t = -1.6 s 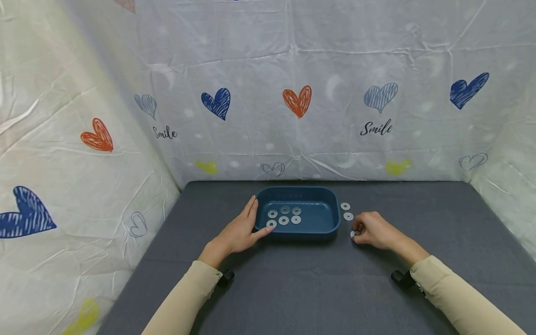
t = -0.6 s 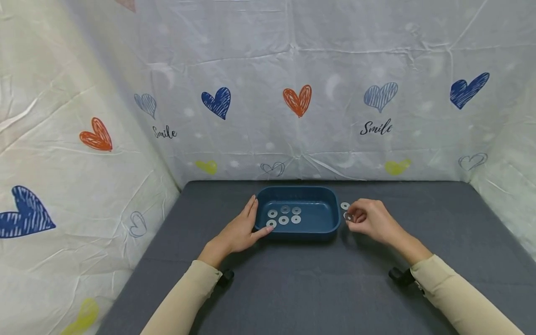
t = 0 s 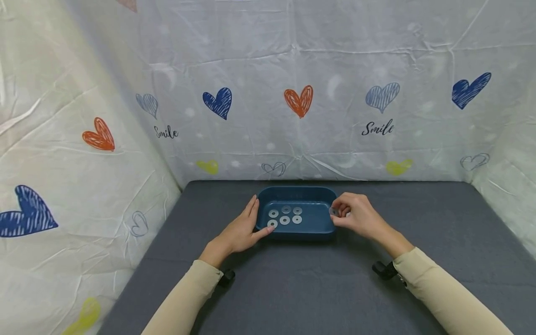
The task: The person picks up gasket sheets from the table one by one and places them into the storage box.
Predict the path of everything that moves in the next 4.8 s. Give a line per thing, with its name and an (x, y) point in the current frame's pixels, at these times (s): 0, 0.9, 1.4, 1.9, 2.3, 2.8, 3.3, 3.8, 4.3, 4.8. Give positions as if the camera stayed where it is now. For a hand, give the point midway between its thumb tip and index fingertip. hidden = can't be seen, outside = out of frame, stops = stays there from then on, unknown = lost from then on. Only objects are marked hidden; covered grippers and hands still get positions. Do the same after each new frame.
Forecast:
round silver gasket: (332, 212) (308, 205) stops
right hand: (313, 213) (290, 205) (288, 207) (288, 207) (290, 204) (307, 206) (325, 211) (332, 216) stops

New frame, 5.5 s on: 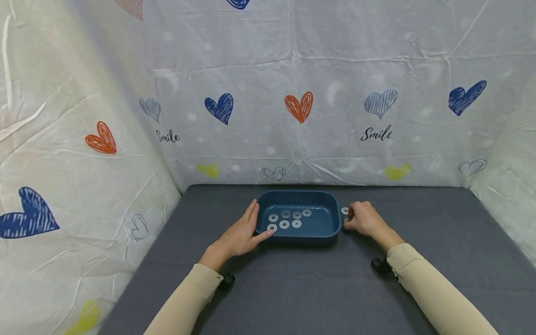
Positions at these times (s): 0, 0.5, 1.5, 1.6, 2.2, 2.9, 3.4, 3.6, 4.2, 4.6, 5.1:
round silver gasket: (347, 220) (348, 218) (337, 216) (334, 215) (308, 213) (292, 228) stops
right hand: (329, 220) (329, 217) (317, 215) (314, 214) (289, 214) (273, 227) (272, 228) (273, 228) (278, 226) (291, 222) (313, 221)

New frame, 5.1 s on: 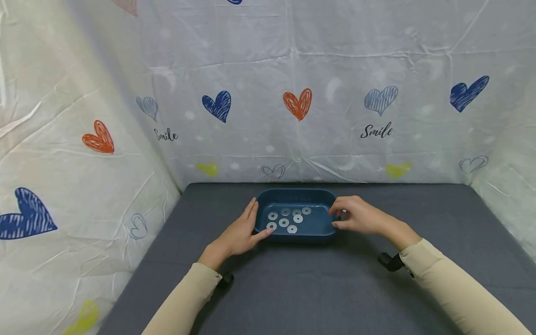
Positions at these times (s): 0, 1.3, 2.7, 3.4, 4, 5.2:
round silver gasket: hidden (345, 209) (348, 203) (330, 192) (315, 200) (303, 215)
right hand: (312, 220) (328, 206) (328, 203) (310, 193) (296, 201) (284, 215)

